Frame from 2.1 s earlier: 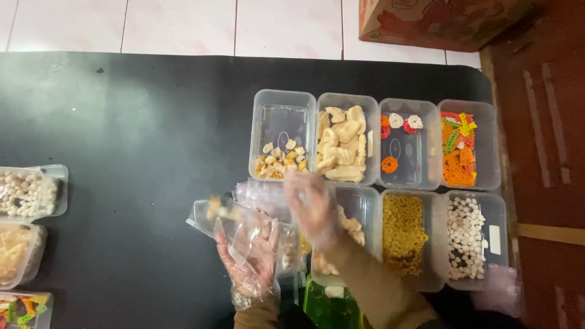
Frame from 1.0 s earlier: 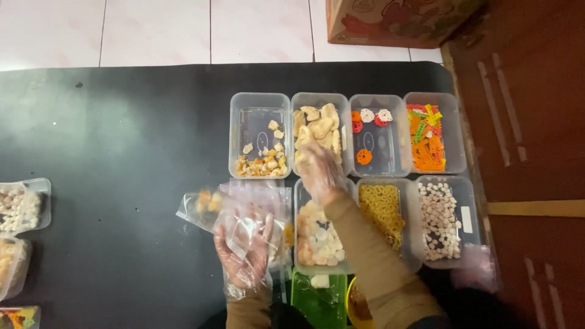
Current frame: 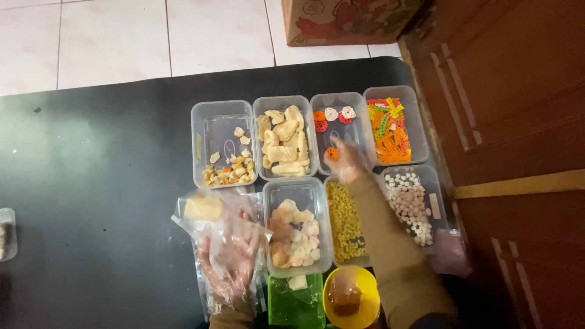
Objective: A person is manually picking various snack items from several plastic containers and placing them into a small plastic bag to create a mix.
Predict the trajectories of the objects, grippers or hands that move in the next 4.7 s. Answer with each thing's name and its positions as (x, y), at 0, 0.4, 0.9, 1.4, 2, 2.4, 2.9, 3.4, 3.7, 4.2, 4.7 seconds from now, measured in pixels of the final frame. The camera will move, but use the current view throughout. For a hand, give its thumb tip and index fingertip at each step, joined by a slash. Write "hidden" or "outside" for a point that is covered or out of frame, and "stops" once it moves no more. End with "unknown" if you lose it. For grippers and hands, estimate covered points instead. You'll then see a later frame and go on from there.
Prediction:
clear plastic snack bag: (221, 223) (216, 230) (223, 230) (234, 230) (232, 229) (226, 229) (232, 228) (228, 226) (229, 227) (225, 225) (224, 220)
long beige cracker: (203, 209) (186, 222) (190, 219) (201, 214) (200, 217) (194, 220) (199, 215) (195, 215) (197, 217) (193, 213) (194, 210)
orange wheel cracker: (332, 154) (322, 161) (201, 231) (215, 223) (215, 226) (209, 228) (209, 225) (207, 224) (208, 226) (206, 222) (207, 219)
white wheel cracker: (331, 114) (331, 114) (331, 114) (328, 134) (324, 165) (253, 236) (226, 224) (223, 222) (225, 224) (223, 219) (226, 213)
red wheel cracker: (321, 126) (321, 126) (321, 126) (321, 126) (321, 126) (321, 126) (347, 134) (375, 143) (302, 223) (213, 227) (215, 224)
left hand: (208, 240)/(229, 210) (232, 247)/(222, 211) (238, 246)/(226, 212) (253, 243)/(235, 212) (252, 245)/(245, 222) (239, 246)/(231, 214) (240, 245)/(245, 238) (239, 244)/(238, 227) (241, 242)/(248, 233) (239, 241)/(243, 231) (234, 241)/(240, 228)
right hand: (327, 158)/(331, 142) (316, 170)/(319, 152) (309, 181)/(304, 178) (324, 135)/(322, 114) (333, 170)/(332, 154) (277, 237)/(278, 232) (318, 127)/(322, 125) (369, 142)/(374, 135) (299, 228)/(297, 220) (319, 207)/(314, 193) (396, 122)/(393, 132)

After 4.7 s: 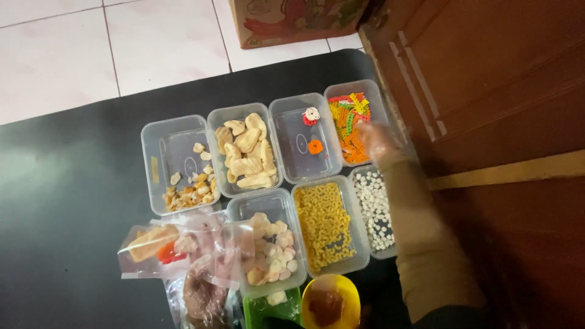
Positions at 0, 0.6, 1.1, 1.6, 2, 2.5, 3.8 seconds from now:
clear plastic snack bag: (186, 249) (193, 250) (190, 252) (200, 248) (198, 250) (196, 252) (191, 256)
red wheel cracker: (174, 257) (181, 256) (179, 259) (185, 256) (186, 260) (181, 263) (176, 269)
orange lattice stick cracker: hidden (333, 181) (213, 254) (216, 250) (217, 249) (210, 254) (205, 259)
green lattice stick cracker: (350, 123) (350, 123) (350, 123) (356, 137) (232, 248) (201, 250) (197, 254)
left hand: (200, 270)/(205, 255) (209, 267)/(204, 250) (212, 269)/(204, 237) (219, 261)/(224, 254) (224, 264)/(229, 255) (215, 265)/(218, 256) (211, 268)/(213, 261)
right hand: (363, 125)/(362, 135) (336, 173)/(339, 165) (307, 180)/(309, 173) (348, 140)/(351, 140) (286, 257)/(259, 228) (329, 151)/(326, 146) (315, 153)/(313, 133)

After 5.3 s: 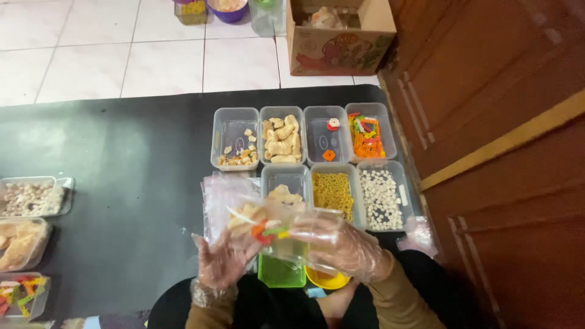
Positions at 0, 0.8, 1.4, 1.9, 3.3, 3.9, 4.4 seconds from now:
clear plastic snack bag: (279, 230) (211, 233) (203, 206) (214, 211) (222, 208) (221, 216) (239, 218)
long beige cracker: (245, 219) (192, 249) (184, 227) (195, 226) (201, 228) (202, 229) (212, 231)
green lattice stick cracker: (272, 231) (219, 242) (208, 215) (220, 222) (224, 222) (225, 226) (234, 237)
yellow lattice stick cracker: (282, 235) (221, 238) (212, 215) (225, 219) (229, 220) (230, 222) (242, 234)
handful of pale round chips: hidden hidden (280, 200) (288, 198) (292, 204) (300, 200) (277, 199)
left hand: (203, 236)/(228, 239) (180, 263)/(186, 244) (172, 232)/(182, 220) (187, 229)/(190, 215) (191, 227)/(182, 218) (192, 224)/(185, 217) (200, 225)/(203, 216)
right hand: (308, 258)/(290, 240) (300, 217)/(298, 196) (275, 211)/(275, 197) (298, 188)/(289, 190) (296, 196)/(284, 190) (308, 193)/(296, 188) (281, 198)/(276, 194)

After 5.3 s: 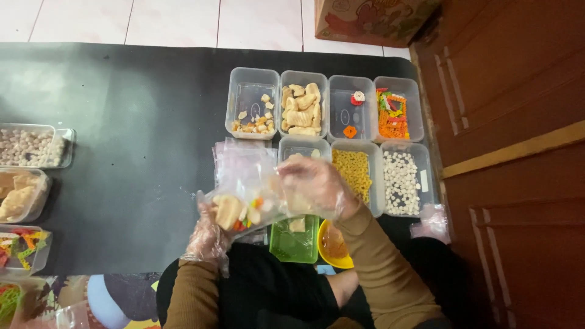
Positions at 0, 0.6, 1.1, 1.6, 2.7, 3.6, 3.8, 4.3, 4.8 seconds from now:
clear plastic snack bag: (254, 201) (236, 197) (234, 197) (245, 196) (238, 196) (235, 191) (234, 190) (243, 190) (250, 192)
long beige cracker: (228, 212) (219, 206) (215, 205) (226, 204) (218, 203) (216, 199) (215, 199) (222, 199) (227, 202)
handful of pale round chips: (255, 213) (244, 204) (241, 203) hidden hidden hidden hidden hidden hidden
handful of pale round chips: hidden hidden (316, 179) (293, 169) (247, 190) (244, 186) (243, 186) hidden hidden
handful of pale round chips: hidden hidden hidden hidden hidden (302, 182) (303, 182) (311, 164) (267, 188)
left hand: (203, 197)/(233, 200) (188, 204)/(215, 195) (183, 202)/(204, 197) (191, 195)/(208, 187) (184, 199)/(211, 191) (185, 195)/(208, 189) (185, 194)/(208, 187) (192, 190)/(210, 184) (201, 190)/(226, 187)
right hand: (286, 186)/(284, 182) (297, 175)/(292, 176) (323, 165)/(313, 164) (298, 165)/(295, 153) (294, 183)/(288, 170) (309, 177)/(304, 167) (308, 181)/(305, 168) (315, 167)/(315, 154) (281, 178)/(274, 161)

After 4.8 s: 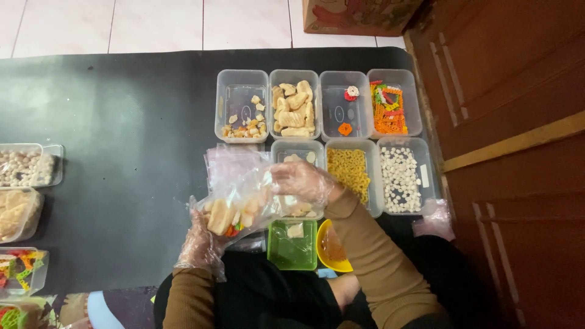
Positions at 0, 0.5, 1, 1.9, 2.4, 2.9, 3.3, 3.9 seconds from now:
clear plastic snack bag: (241, 205) (232, 201) (229, 200) (234, 202) (238, 201) (240, 202) stops
handful of pale round chips: hidden hidden (297, 193) (305, 179) hidden hidden hidden hidden
left hand: (190, 206)/(217, 200) (178, 205)/(208, 199) (175, 208)/(198, 199) (181, 204)/(209, 198) (182, 214)/(213, 200) (182, 212)/(210, 200) (188, 212)/(212, 202) (189, 208)/(220, 200)
right hand: (272, 189)/(265, 171) (284, 191)/(280, 190) (300, 178)/(302, 183) (307, 168)/(305, 167) (303, 187)/(310, 186) (301, 188)/(305, 190) (302, 194)/(306, 197) (300, 182)/(289, 165)

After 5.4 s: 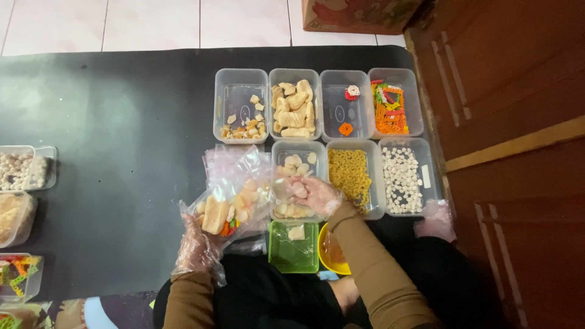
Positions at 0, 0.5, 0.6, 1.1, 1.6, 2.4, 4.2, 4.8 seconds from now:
clear plastic snack bag: (236, 201) (234, 200) (234, 201) (234, 201) (235, 199) (237, 202) (213, 198) (246, 213)
handful of pale round chips: (299, 189) (308, 191) (308, 188) (299, 192) (302, 188) (307, 180) hidden hidden
left hand: (185, 210)/(206, 200) (182, 214)/(199, 205) (182, 215)/(199, 205) (181, 214)/(198, 206) (182, 212)/(201, 204) (183, 213)/(200, 204) (185, 214)/(207, 201) (197, 233)/(221, 213)
right hand: (304, 177)/(294, 177) (311, 171)/(295, 176) (309, 171)/(294, 175) (290, 183)/(292, 186) (280, 189)/(277, 189) (316, 173)/(299, 165) (371, 207)/(363, 193) (414, 211)/(409, 202)

